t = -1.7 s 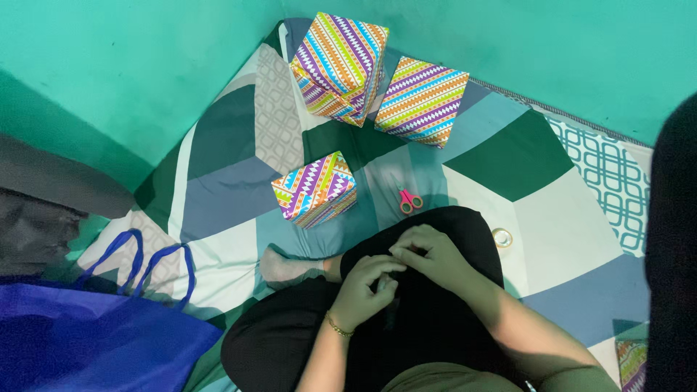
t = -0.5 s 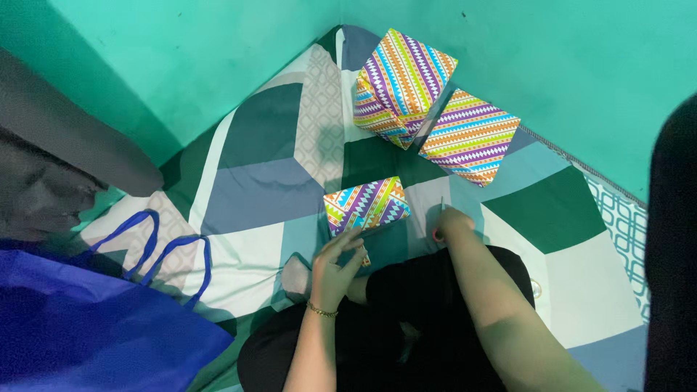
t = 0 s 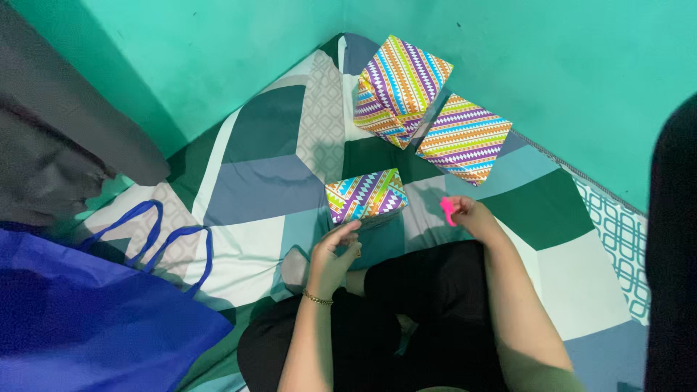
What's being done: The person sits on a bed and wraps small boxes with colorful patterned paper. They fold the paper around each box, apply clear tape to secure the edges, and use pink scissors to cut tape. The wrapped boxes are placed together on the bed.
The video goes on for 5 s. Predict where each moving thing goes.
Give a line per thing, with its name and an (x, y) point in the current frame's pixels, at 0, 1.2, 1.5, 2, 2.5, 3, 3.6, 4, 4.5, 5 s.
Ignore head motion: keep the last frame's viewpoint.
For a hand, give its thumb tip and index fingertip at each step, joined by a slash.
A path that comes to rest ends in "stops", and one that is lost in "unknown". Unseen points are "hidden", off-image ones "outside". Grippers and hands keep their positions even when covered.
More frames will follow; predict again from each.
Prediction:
pink scissors: (448, 206) (421, 274) (420, 274) (440, 245) (423, 249) (438, 199) (425, 203) (450, 218) stops
small roll of clear tape: (356, 249) (386, 279) (388, 279) (385, 276) (404, 276) (433, 219) (432, 229) stops
left hand: (359, 245)/(358, 222) (391, 266)/(399, 248) (393, 268)/(398, 249) (388, 264)/(387, 234) (394, 257)/(390, 230) (353, 239)/(317, 219) (337, 239)/(325, 221) (339, 239)/(333, 222) (361, 251)/(363, 231) (364, 244)/(363, 224)
right hand: (448, 220)/(443, 206) (429, 297)/(413, 276) (431, 291)/(416, 276) (439, 259)/(433, 239) (406, 270)/(409, 260) (436, 214)/(438, 201) (431, 211)/(435, 199) (452, 232)/(461, 226) (382, 252)/(373, 240) (376, 248)/(374, 244)

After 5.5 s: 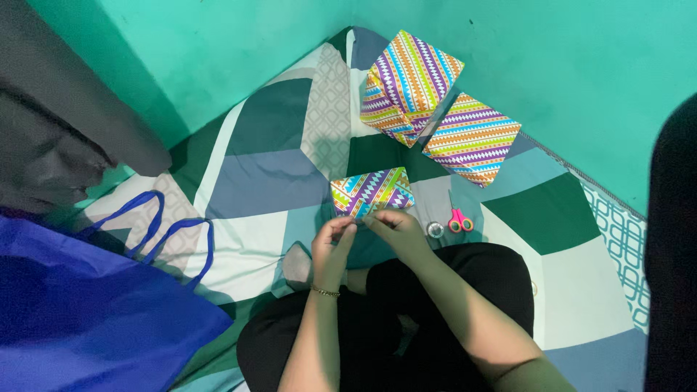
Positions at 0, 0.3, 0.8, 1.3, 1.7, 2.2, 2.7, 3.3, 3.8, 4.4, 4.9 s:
small box wrapped in colorful patterned paper: (371, 193) (371, 193) (371, 193) (371, 193) (369, 188) (368, 187) (369, 190) (371, 193) (368, 198) (373, 196) (383, 204)
left hand: (354, 227)/(351, 218) (353, 228)/(350, 226) (353, 225)/(348, 223) (346, 192)/(340, 195) (350, 196)/(331, 187) (348, 195)/(334, 190) (346, 195)/(337, 194) (352, 194)/(322, 183) (347, 193)/(329, 184) (340, 192)/(339, 191) (345, 199)/(342, 198)
right hand: (368, 222)/(365, 224) (368, 229)/(365, 217) (369, 226)/(365, 219) (362, 193)/(367, 181) (361, 196)/(371, 183) (357, 195)/(368, 182) (357, 196)/(367, 183) (353, 197)/(373, 184) (360, 205)/(373, 192) (335, 235)/(346, 195) (343, 233)/(342, 197)

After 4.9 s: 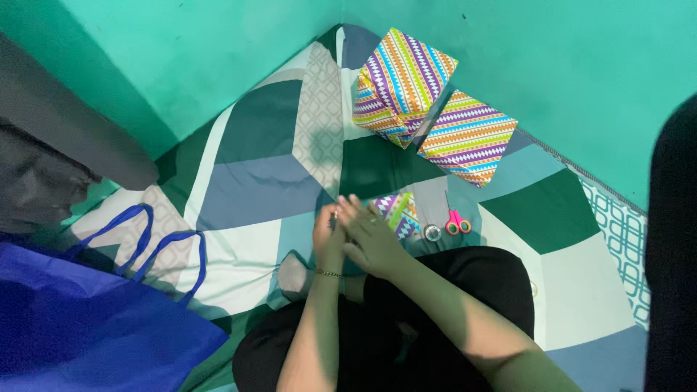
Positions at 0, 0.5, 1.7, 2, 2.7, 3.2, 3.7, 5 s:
small box wrapped in colorful patterned paper: (383, 217) (379, 217) (364, 217) (378, 210) (363, 216) (327, 229) (313, 230) (317, 226)
left hand: (344, 210)/(342, 208) (341, 208)/(342, 211) (373, 247)/(340, 198) (366, 228)/(354, 195) (369, 247)/(353, 198) (329, 254)/(305, 206) (329, 250)/(301, 204) (335, 232)/(311, 194)
right hand: (343, 248)/(341, 210) (352, 229)/(358, 190) (372, 212)/(378, 180) (343, 226)/(339, 193) (384, 196)/(381, 176) (323, 236)/(315, 205) (349, 205)/(348, 184) (351, 199)/(356, 181)

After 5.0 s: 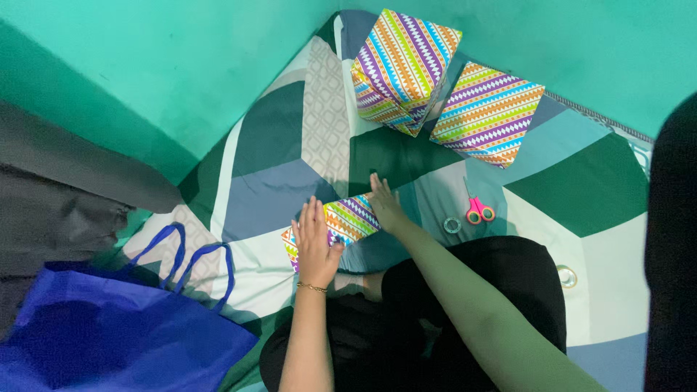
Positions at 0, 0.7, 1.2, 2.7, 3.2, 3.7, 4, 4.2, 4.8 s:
small box wrapped in colorful patterned paper: (333, 229) (356, 218) (379, 206) (364, 205) (361, 209) (332, 216) (331, 217) (328, 219) (335, 215)
left hand: (339, 238)/(317, 201) (335, 230)/(316, 206) (347, 228)/(337, 202) (367, 217)/(356, 193) (387, 229)/(360, 189) (328, 219)/(283, 214) (321, 224)/(282, 221) (323, 222)/(288, 219) (326, 226)/(288, 221)
right hand: (369, 195)/(374, 176) (378, 201)/(388, 166) (348, 224)/(340, 199) (373, 212)/(374, 182) (393, 201)/(386, 175) (339, 237)/(338, 203) (326, 237)/(323, 206) (349, 217)/(354, 189) (330, 241)/(328, 212)

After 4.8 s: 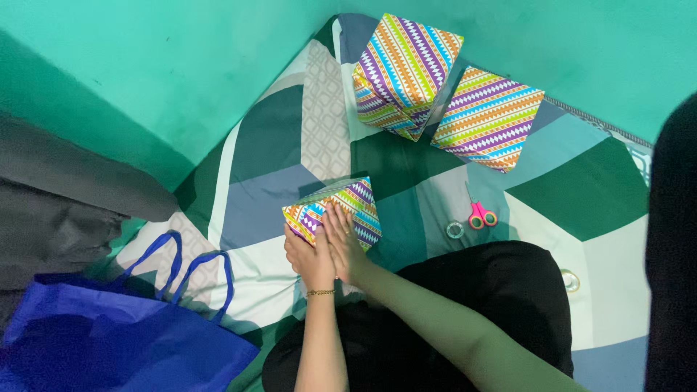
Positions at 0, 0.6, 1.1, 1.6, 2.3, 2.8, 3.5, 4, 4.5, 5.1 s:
small box wrapped in colorful patterned paper: (332, 218) (353, 202) (372, 199) (370, 202) (377, 200) (366, 208) (377, 221) (360, 220) (353, 230) (352, 230)
left hand: (323, 229)/(284, 225) (354, 235)/(305, 213) (337, 219)/(325, 210) (333, 224)/(326, 206) (337, 227)/(327, 207) (333, 226)/(323, 209) (326, 221)/(322, 206) (309, 228)/(321, 216) (313, 229)/(324, 221) (319, 230)/(326, 224)
right hand: (328, 244)/(326, 214) (399, 173)/(388, 167) (360, 215)/(360, 199) (355, 220)/(348, 195) (335, 243)/(331, 214) (387, 187)/(393, 164) (361, 264)/(358, 226) (316, 274)/(314, 232) (363, 233)/(367, 197) (351, 240)/(354, 205)

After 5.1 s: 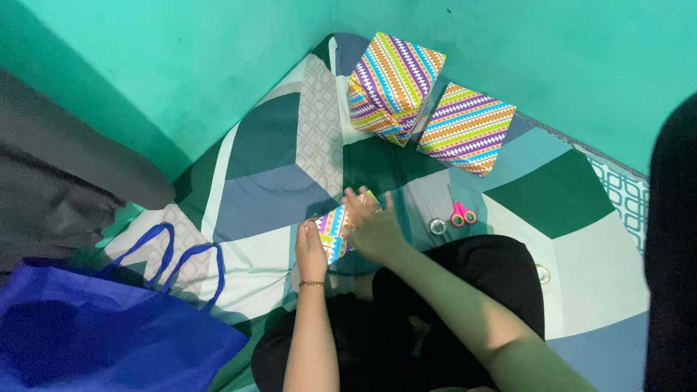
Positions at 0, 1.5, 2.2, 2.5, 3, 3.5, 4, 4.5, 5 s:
small box wrapped in colorful patterned paper: (343, 225) (354, 223) (352, 224) (353, 227) (352, 235) (346, 215) (361, 222) (396, 237) (366, 236)
left hand: (311, 225)/(318, 221) (382, 250)/(350, 223) (318, 211)/(302, 201) (312, 209)/(319, 201) (303, 222)/(318, 213) (321, 219)/(317, 213) (357, 262)/(325, 229) (375, 260)/(348, 230) (354, 258)/(334, 234)
right hand: (343, 233)/(346, 201) (341, 215)/(333, 191) (385, 194)/(391, 179) (380, 190)/(378, 185) (382, 194)/(373, 188) (367, 204)/(362, 219) (407, 243)/(412, 210) (349, 267)/(338, 226) (368, 260)/(365, 222)

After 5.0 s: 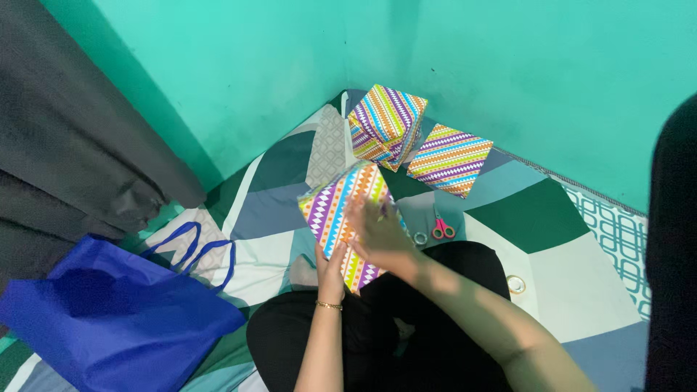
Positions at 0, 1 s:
right hand: (352, 242)/(348, 207) (361, 223)/(366, 187)

